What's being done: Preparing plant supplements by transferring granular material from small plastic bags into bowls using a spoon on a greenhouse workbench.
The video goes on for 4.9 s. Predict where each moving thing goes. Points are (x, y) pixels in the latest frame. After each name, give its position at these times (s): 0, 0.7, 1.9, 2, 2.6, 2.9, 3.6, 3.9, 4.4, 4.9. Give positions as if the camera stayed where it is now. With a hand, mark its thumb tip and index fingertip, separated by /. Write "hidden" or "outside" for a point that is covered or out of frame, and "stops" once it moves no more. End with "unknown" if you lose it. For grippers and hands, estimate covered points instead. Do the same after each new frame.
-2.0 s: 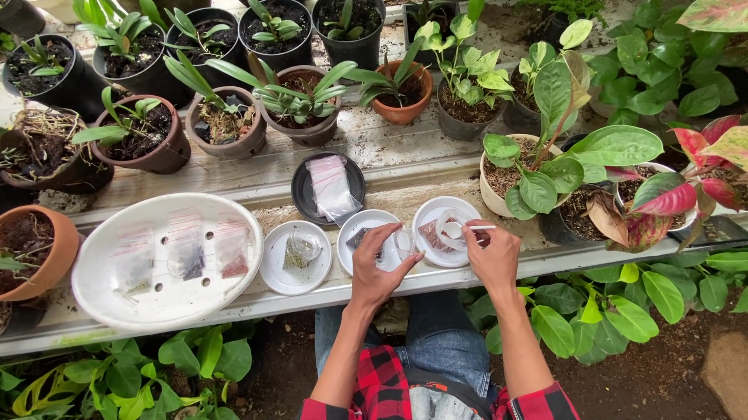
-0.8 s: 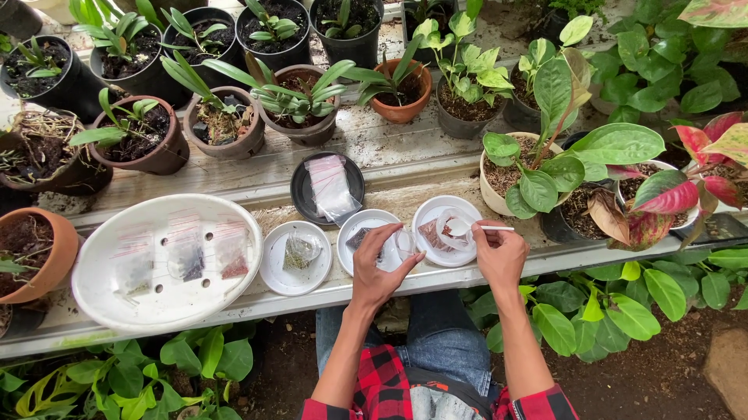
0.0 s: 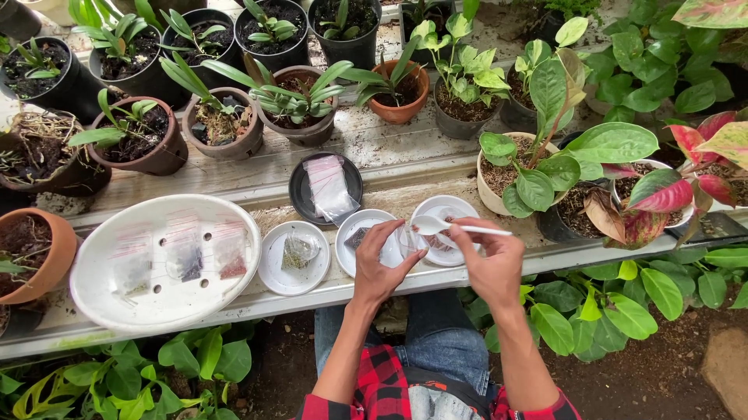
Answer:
white plastic spoon: (460, 228) (420, 247) (378, 271) stops
small clear zip bag: (406, 240) (366, 238) (365, 244) (374, 254) (360, 311) (357, 315) (347, 309) (323, 309) (213, 259) (220, 250)
left hand: (424, 252)/(404, 220) (391, 241)/(366, 211) (378, 248)/(360, 224) (373, 244)/(368, 235) (360, 308)/(360, 306) (360, 306)/(360, 307) (352, 303)/(352, 304) (323, 298)/(326, 297) (218, 240)/(219, 240) (245, 247)/(193, 226)
right hand: (450, 230)/(452, 223) (411, 248)/(414, 245) (378, 253)/(376, 254) (380, 257)/(378, 258) (372, 310)/(368, 304) (366, 309)/(363, 307) (367, 300)/(370, 301) (356, 302)/(353, 274) (379, 284)/(380, 269) (381, 285)/(381, 270)

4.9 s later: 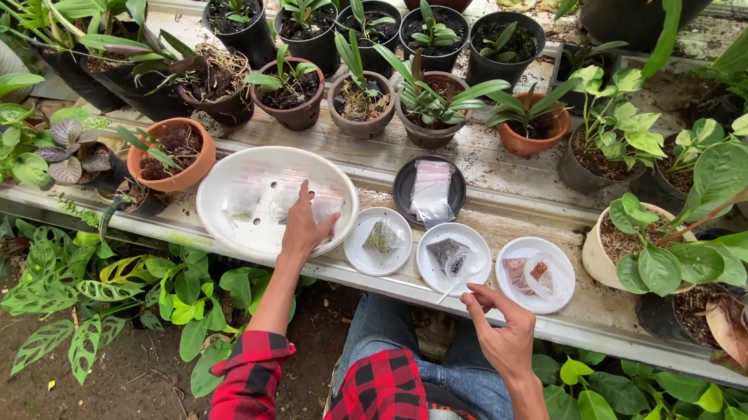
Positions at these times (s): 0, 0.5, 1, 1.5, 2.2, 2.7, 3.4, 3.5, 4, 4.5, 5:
small clear zip bag: (431, 192) (431, 192) (431, 192) (431, 192) (433, 187) (463, 249) (458, 332) (460, 335) (468, 333) (465, 328) (457, 340)
left hand: (340, 216)/(305, 181) (341, 216)/(302, 177) (367, 204)/(345, 168) (432, 201)/(432, 173) (431, 178)/(435, 176) (472, 239)/(476, 208) (464, 327)/(462, 304) (462, 328)/(461, 306) (466, 320)/(463, 289) (462, 322)/(461, 279) (456, 334)/(455, 299)
right hand: (465, 300)/(468, 286) (467, 300)/(469, 288) (474, 302)/(476, 288) (486, 306)/(490, 294) (477, 296)/(479, 284) (474, 258)/(491, 236) (469, 325)/(467, 315) (471, 324)/(468, 314) (475, 315)/(482, 309) (471, 316)/(475, 296) (464, 329)/(465, 319)

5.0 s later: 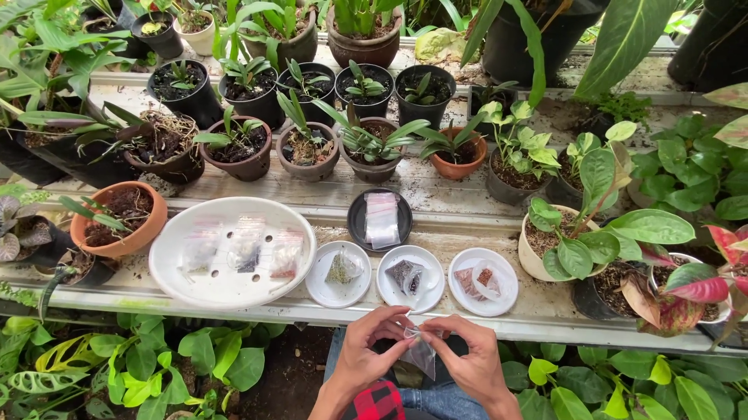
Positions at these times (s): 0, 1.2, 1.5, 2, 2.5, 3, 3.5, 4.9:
small clear zip bag: (418, 349) (427, 316) (422, 298) (418, 287) (410, 295) (413, 299) (421, 299) (408, 302)
left hand: (416, 343)/(410, 310) (416, 315)/(413, 281) (416, 293)/(419, 259) (422, 294)/(422, 271) (408, 289)/(403, 263) (409, 290)/(405, 261) (421, 299)/(415, 264) (419, 314)/(411, 279)
right hand: (422, 336)/(422, 327) (428, 315)/(437, 299) (427, 296)/(434, 279) (425, 296)/(423, 283) (416, 307)/(413, 299) (417, 313)/(418, 298) (426, 306)/(427, 286) (417, 291)/(419, 293)

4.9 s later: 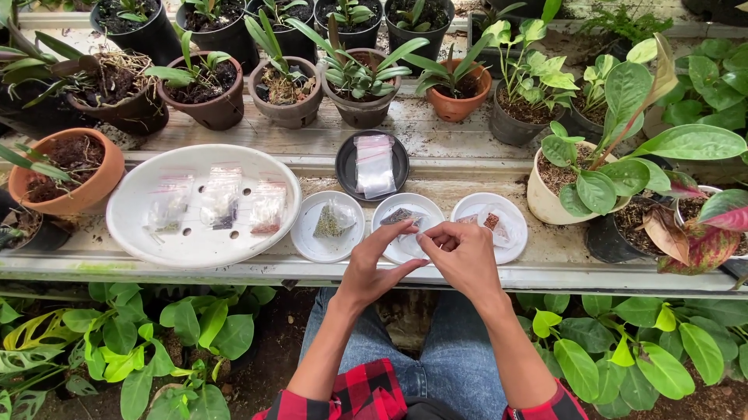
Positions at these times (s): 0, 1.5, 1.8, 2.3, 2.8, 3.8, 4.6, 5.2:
white plastic spoon: hidden (432, 248) (441, 228) (437, 218) (454, 223) (443, 221) (436, 227) (454, 228)
small clear zip bag: (409, 246) (381, 232) (381, 235) (390, 230) stops
left hand: (422, 260)/(412, 219) (396, 242)/(367, 202) (399, 246)/(370, 203) (406, 244)/(388, 209) (402, 244)/(378, 205) (400, 242)/(374, 201) (402, 243)/(385, 209) (400, 241)/(377, 205)
right hand: (418, 237)/(420, 239) (433, 249)/(430, 248) (439, 229)/(438, 228) (430, 218)/(432, 217) (445, 222)/(446, 223) (435, 219)/(437, 218) (429, 226)/(431, 224) (443, 225)/(444, 225)

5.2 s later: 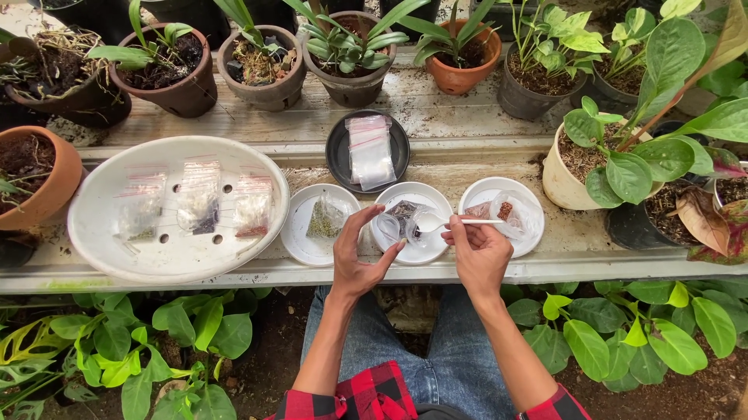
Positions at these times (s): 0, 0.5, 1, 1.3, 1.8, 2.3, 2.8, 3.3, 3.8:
white plastic spoon: (463, 222) (475, 225) (421, 234) (406, 236) (439, 231) (446, 227) (447, 224) (461, 222) (472, 224)
right hand: (451, 220)/(452, 219) (470, 221)/(471, 220) (412, 233)/(409, 229) (406, 238)/(400, 236) (434, 232)/(428, 228) (439, 226)/(440, 224) (438, 222)/(441, 220) (452, 220)/(451, 219) (463, 222)/(466, 220)

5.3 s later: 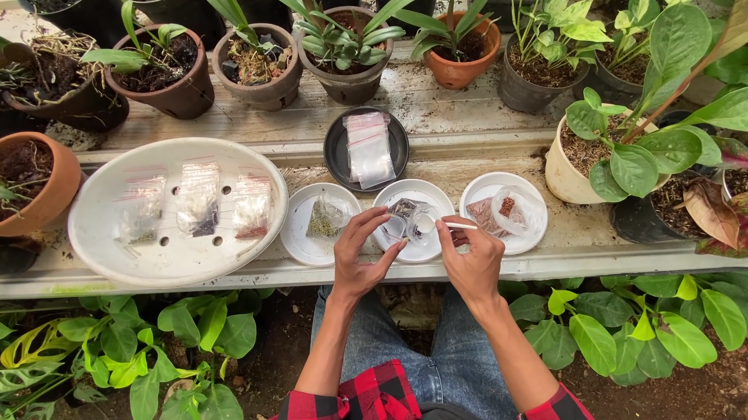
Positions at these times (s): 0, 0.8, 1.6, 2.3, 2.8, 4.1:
white plastic spoon: (450, 224) (464, 222) (429, 234) (445, 227) (441, 225) (473, 226)
left hand: (404, 241)/(390, 216) (404, 241)/(391, 218) (407, 242)/(378, 206) stops
right hand: (442, 222)/(442, 220) (455, 220)/(454, 219) (421, 233)/(418, 229) (436, 225)/(437, 223) (432, 222)/(431, 218) (469, 223)/(469, 222)

